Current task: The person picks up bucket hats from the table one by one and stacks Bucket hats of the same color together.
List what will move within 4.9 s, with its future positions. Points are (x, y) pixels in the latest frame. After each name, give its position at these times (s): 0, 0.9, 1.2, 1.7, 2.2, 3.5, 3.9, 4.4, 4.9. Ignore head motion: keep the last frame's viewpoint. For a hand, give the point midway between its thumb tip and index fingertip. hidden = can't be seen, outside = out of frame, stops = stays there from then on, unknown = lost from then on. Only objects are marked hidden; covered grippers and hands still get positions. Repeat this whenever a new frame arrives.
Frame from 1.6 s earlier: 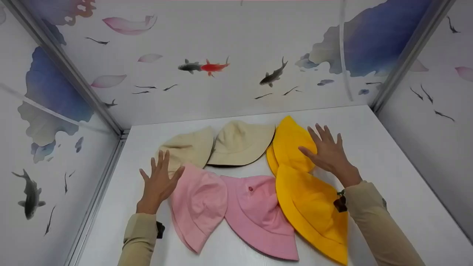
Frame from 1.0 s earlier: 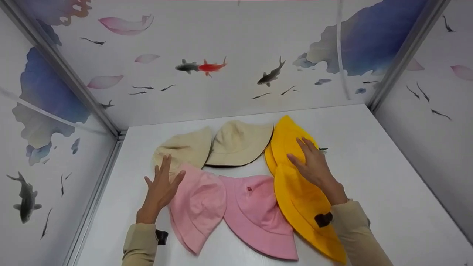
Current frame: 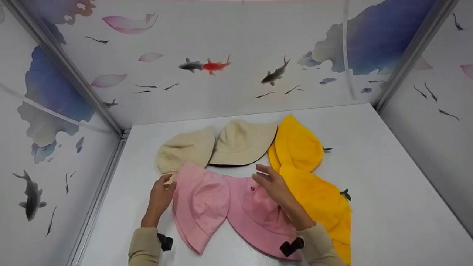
light pink bucket hat: (200, 204) (200, 204) (200, 204) (200, 203) (202, 199) (217, 180) (220, 181) (227, 183) (241, 179)
left hand: (178, 178) (179, 185) (180, 188) (183, 188) (184, 183) (196, 177) (200, 177) (197, 176) (207, 182)
right hand: (258, 171) (241, 201) (236, 208) (233, 213) (233, 211) (241, 202) (247, 196) (264, 188) (280, 176)

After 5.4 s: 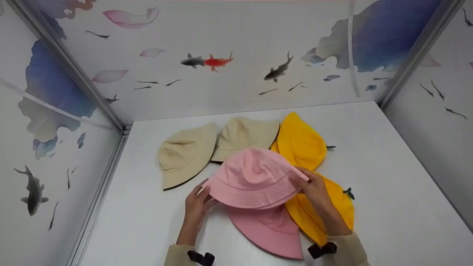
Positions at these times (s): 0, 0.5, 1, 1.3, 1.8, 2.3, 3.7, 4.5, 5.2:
light pink bucket hat: (254, 179) (268, 175) (277, 176) (277, 177) (278, 177) (277, 177) (278, 179) (276, 179) (275, 182)
pink bucket hat with red emblem: (266, 225) (266, 225) (266, 225) (266, 225) (266, 225) (266, 225) (262, 219) (254, 218) (224, 211)
left hand: (213, 183) (218, 184) (221, 187) (221, 187) (224, 185) (229, 188) (238, 190) (232, 193) (206, 191)
right hand: (294, 171) (306, 165) (310, 165) (311, 165) (313, 167) (311, 166) (314, 167) (314, 169) (312, 172)

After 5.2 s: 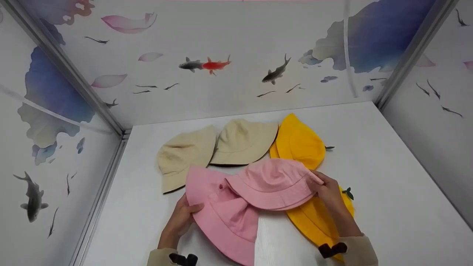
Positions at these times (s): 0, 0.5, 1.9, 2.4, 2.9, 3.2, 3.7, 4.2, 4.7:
light pink bucket hat: (275, 184) (276, 186) (286, 188) (294, 190) (278, 203) (277, 203) (277, 204) (275, 212) hidden
pink bucket hat with red emblem: (225, 213) (209, 206) (224, 174) (243, 171) (259, 166) (261, 164) (266, 167) (266, 180) (266, 184)
left hand: (206, 194) (194, 191) (212, 169) (233, 166) (248, 164) (251, 166) (259, 172) (250, 183) (229, 178)

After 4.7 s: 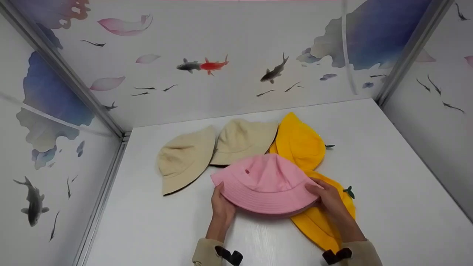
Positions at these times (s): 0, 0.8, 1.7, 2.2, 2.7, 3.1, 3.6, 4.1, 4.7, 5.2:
pink bucket hat with red emblem: (266, 184) (267, 186) (266, 188) (263, 188) (259, 186) (254, 187) (242, 189) (224, 192) (217, 198) (215, 200)
left hand: (229, 179) (230, 186) (234, 189) (236, 188) (240, 191) (240, 195) (227, 199) (210, 202) (204, 206) (201, 208)
right hand: (308, 179) (306, 180) (305, 181) (303, 181) (299, 180) (294, 182) (284, 188) (282, 191) (296, 187) (311, 187)

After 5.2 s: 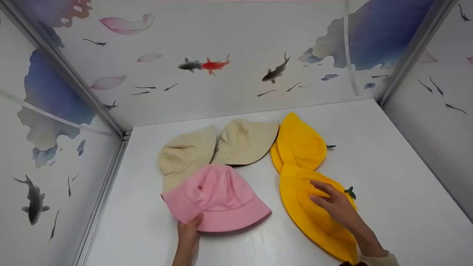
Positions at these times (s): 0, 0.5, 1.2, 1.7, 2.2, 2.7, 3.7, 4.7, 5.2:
pink bucket hat with red emblem: (216, 199) (214, 199) (209, 202) (207, 201) (204, 197) stops
yellow bucket hat with green sprout: (318, 211) (318, 211) (318, 211) (318, 211) (318, 211) (316, 210) (307, 206) (286, 207) (267, 199)
left hand: (202, 208) (200, 207) (190, 205) (190, 205) (182, 207) (184, 204) (206, 196) (229, 190) (238, 195)
right hand: (312, 188) (324, 186) (339, 189) (343, 192) (343, 194) (345, 192) (330, 178) (307, 175) (289, 174)

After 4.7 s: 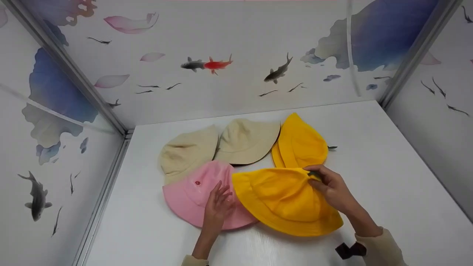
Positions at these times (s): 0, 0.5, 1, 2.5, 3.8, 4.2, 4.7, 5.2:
yellow bucket hat with green sprout: (288, 200) (267, 200) (257, 205) (239, 202) stops
left hand: (230, 189) (239, 194) (232, 197) (210, 199) (207, 201) stops
right hand: (308, 175) (290, 174) (277, 177) (282, 192) (302, 184) (306, 181) (311, 176) (317, 173)

